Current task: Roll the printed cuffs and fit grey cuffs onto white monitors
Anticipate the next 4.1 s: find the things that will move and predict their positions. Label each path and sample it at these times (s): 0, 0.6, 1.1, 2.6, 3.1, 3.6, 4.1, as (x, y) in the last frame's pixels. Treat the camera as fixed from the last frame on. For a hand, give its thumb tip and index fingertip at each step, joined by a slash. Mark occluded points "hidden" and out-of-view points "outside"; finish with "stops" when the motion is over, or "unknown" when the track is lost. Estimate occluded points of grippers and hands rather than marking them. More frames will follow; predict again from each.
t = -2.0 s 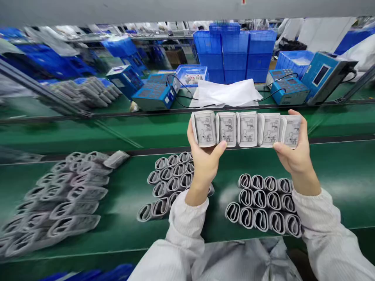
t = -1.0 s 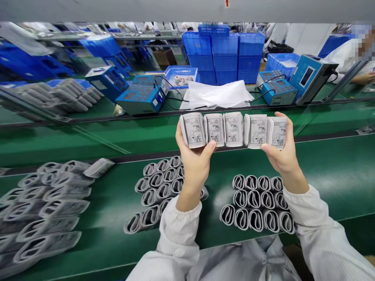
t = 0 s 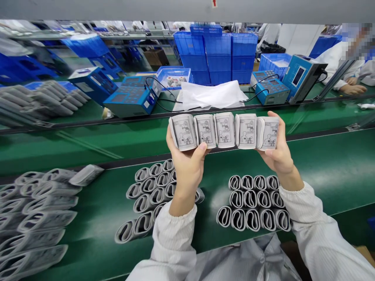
row of five printed grey cuffs: (224, 130) (223, 130) (223, 130) (229, 132) (262, 167) (253, 166) (240, 164)
left hand: (207, 142)/(174, 120) (209, 140)/(175, 120) (209, 140)/(175, 119) (207, 144)/(178, 121) (255, 190)/(260, 178) (247, 231)/(240, 212) (254, 223)/(223, 205)
right hand: (263, 152)/(267, 113) (253, 153)/(264, 116) (251, 153)/(264, 116) (264, 142)/(270, 115) (277, 169)/(277, 158) (274, 171)/(264, 160) (272, 170)/(259, 150)

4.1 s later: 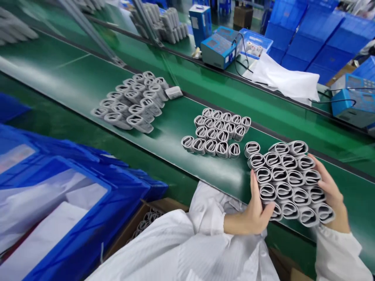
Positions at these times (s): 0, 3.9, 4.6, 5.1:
bunch of rolled grey cuffs: (287, 187) (262, 96) (255, 91) (245, 88)
bunch of rolled grey cuffs: (217, 133) (260, 113) (250, 107) (241, 103)
right hand: (315, 179)/(308, 156) (283, 106)/(277, 104) (268, 133)/(279, 124) (252, 119)/(260, 112)

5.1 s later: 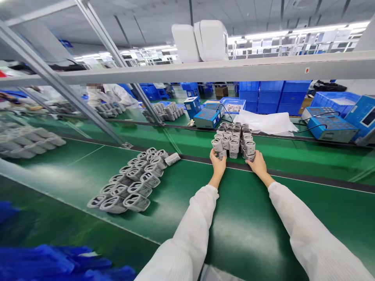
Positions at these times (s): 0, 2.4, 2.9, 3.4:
right hand: (248, 160)/(252, 152) outside unknown

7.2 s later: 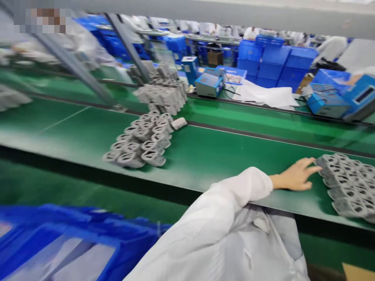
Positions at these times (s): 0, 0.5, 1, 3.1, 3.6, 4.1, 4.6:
bunch of rolled grey cuffs: hidden hidden (282, 148) (251, 153) (257, 156) (255, 160) (259, 167)
left hand: (312, 183)/(320, 168) (255, 151)/(252, 144) (239, 145)/(240, 145) (256, 172)/(260, 150) (261, 180)/(265, 164) (233, 174)/(228, 171) (240, 176)/(233, 160)

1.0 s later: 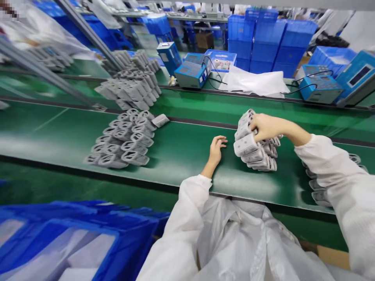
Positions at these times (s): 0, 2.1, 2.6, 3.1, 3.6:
bunch of rolled grey cuffs: (257, 142) (228, 148) (234, 151) (235, 154) (236, 162)
left hand: (220, 139)/(223, 139) (235, 166)/(238, 144) (239, 173)/(243, 158) (214, 168)/(211, 166) (220, 170)/(215, 154)

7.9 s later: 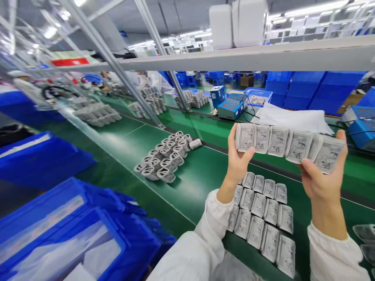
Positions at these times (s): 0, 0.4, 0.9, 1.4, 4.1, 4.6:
left hand: (253, 148)/(234, 124) (261, 154)/(238, 126) (260, 155)/(238, 126) (258, 154)/(237, 126) (241, 150)/(232, 127) (242, 150)/(232, 128)

